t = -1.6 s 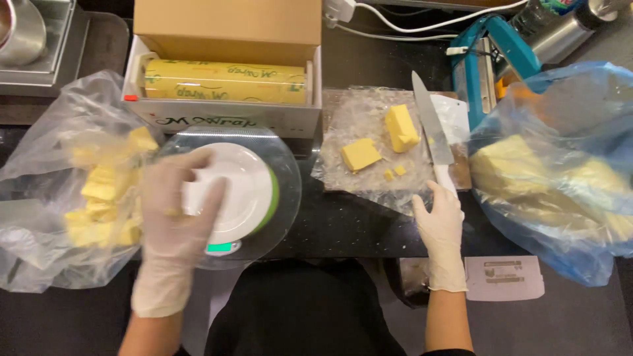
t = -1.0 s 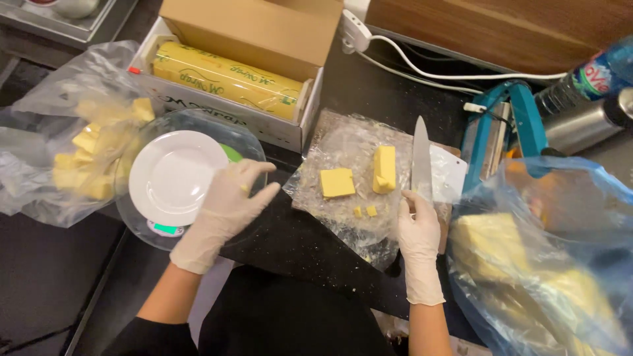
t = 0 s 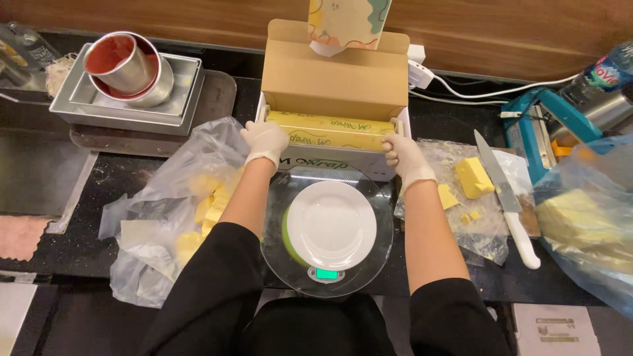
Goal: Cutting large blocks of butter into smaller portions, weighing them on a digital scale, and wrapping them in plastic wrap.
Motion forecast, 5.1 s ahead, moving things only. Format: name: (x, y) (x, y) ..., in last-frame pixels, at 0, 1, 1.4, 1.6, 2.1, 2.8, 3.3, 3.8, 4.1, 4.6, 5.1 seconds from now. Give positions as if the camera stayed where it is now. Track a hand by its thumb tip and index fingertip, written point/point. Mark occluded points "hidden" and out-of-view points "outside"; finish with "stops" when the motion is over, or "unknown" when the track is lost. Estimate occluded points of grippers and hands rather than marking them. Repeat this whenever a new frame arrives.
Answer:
clear sheet of plastic wrap: (331, 136) (344, 90) (368, 117) (360, 112) (384, 119) (351, 183) (322, 248) (309, 218) (325, 222) (327, 214) (325, 211)
left hand: (280, 129)/(272, 133) (221, 98)/(236, 94) (271, 135)/(269, 130) (274, 128)/(279, 133) (326, 154)/(346, 161) (220, 171)/(212, 205) (248, 330)/(248, 344) (253, 246)/(261, 239) (272, 163)/(267, 157) (267, 150)/(266, 157) (259, 147)/(261, 158)
right hand: (384, 137)/(383, 139) (476, 29)/(475, 46) (472, 52)/(466, 71) (471, 50)/(460, 69) (470, 47)/(462, 66) (539, 181)/(517, 210) outside (380, 217)/(373, 208) (243, 131)/(249, 135) (252, 138)/(257, 138) (308, 139)/(309, 135)

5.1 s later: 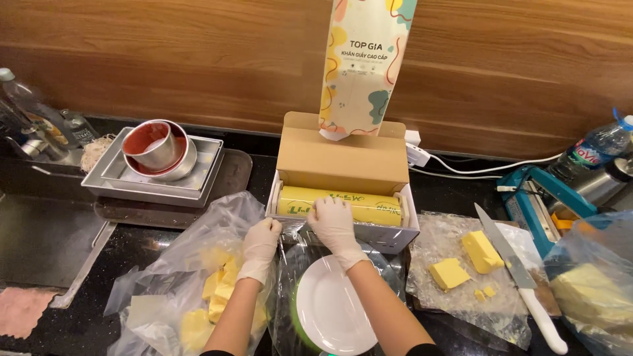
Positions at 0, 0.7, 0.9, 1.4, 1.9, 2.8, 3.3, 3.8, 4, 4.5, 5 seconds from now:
clear sheet of plastic wrap: (336, 287) (335, 297) (335, 297) (336, 298) (334, 299) (335, 302) (334, 304) (338, 298) (339, 296) (339, 299) (338, 307)
red slide cutter: hidden hidden hidden hidden (308, 219) hidden hidden hidden (412, 228) stops
left hand: (274, 221)/(275, 231) (291, 226)/(292, 232) (287, 228)/(287, 235) (285, 226)/(285, 233) (300, 223)/(287, 231) (305, 239)/(305, 228) (303, 240)/(302, 236) (313, 233)/(312, 231) (311, 225)/(311, 229) (292, 238)/(291, 236) (284, 236)/(279, 239)
right hand: (319, 214)/(321, 210) (294, 210)/(300, 215) (308, 213)/(309, 211) (316, 212)/(319, 215) (311, 219)/(311, 217) (263, 215)/(270, 217) (279, 210)/(284, 215) (410, 219)/(409, 218) (437, 235)/(439, 240) (391, 235)/(391, 236) (397, 242)/(398, 249)

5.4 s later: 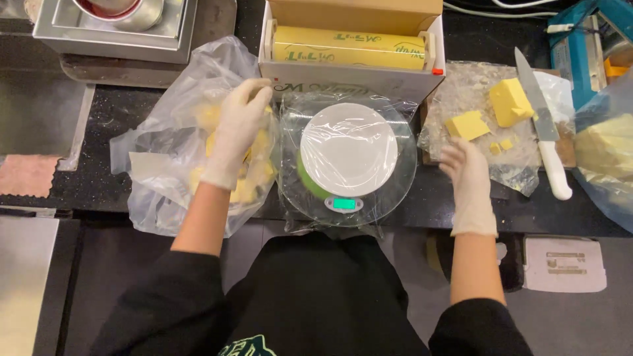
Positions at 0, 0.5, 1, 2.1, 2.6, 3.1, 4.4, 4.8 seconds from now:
white-handled kitchen knife: (542, 123) (542, 123) (542, 123) (542, 123) (542, 123) (550, 112) (549, 125) (544, 127)
left hand: (268, 96)/(271, 89) (293, 218)/(291, 227) (268, 207)/(277, 211) (308, 210)/(311, 225) (514, 156)/(496, 124) (465, 144)/(455, 118) (478, 145)/(463, 114) (484, 142)/(462, 114)
right hand: (457, 139)/(450, 137) (375, 233)/(380, 242) (424, 201)/(429, 210) (468, 249)/(451, 256) (548, 168)/(549, 163) (549, 168)/(559, 151) (527, 182)/(536, 174) (521, 186)/(531, 178)

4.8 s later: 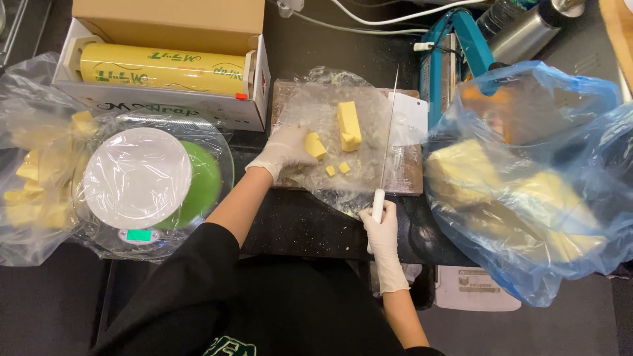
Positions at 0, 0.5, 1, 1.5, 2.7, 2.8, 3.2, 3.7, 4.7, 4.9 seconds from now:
white-handled kitchen knife: (387, 152) (383, 159) (385, 158) (418, 159) (415, 151) (414, 151) (412, 157) (410, 156) (326, 161) (324, 160)
flat square butter block: (313, 145) (303, 137) (221, 130) (120, 165) (135, 168) (137, 168) (146, 168) (119, 166) (310, 135) (310, 136)
left hand: (321, 167)/(308, 136) (312, 144)/(307, 138) (194, 122)/(239, 111) (142, 185)/(121, 146) (153, 189)/(135, 136) (154, 188)/(137, 137) (160, 186)/(145, 147) (139, 184)/(106, 144) (304, 155)/(300, 117) (306, 154)/(304, 115)
right hand: (362, 213)/(375, 205) (364, 221)/(375, 209) (371, 216)/(381, 208) (402, 211)/(413, 205) (399, 208)/(410, 202) (398, 207)/(409, 202) (396, 209)/(406, 202) (396, 208)/(406, 200) (330, 208)/(336, 209) (329, 205)/(334, 210)

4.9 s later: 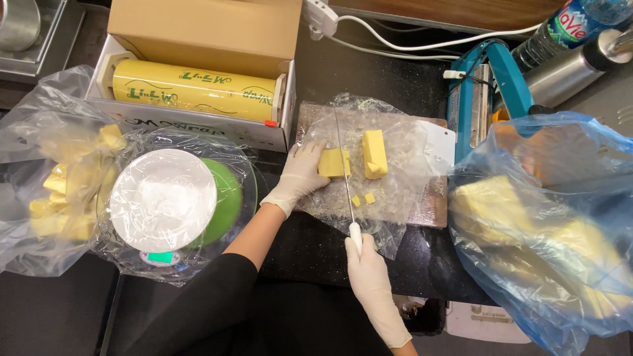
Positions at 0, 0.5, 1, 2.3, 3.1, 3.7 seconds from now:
flat square butter block: (332, 163) (332, 164) (337, 159) (149, 193) (149, 203) (149, 203)
left hand: (327, 181)/(327, 141) (326, 182)/(331, 147) (339, 180)/(332, 151) (156, 215)/(149, 181) (55, 217)/(12, 158) (34, 263)/outside
right hand: (351, 240)/(354, 244) (352, 230)/(345, 243) (351, 217)/(344, 238) (355, 231)/(352, 255) (360, 226)/(355, 247) (352, 228)/(345, 244)

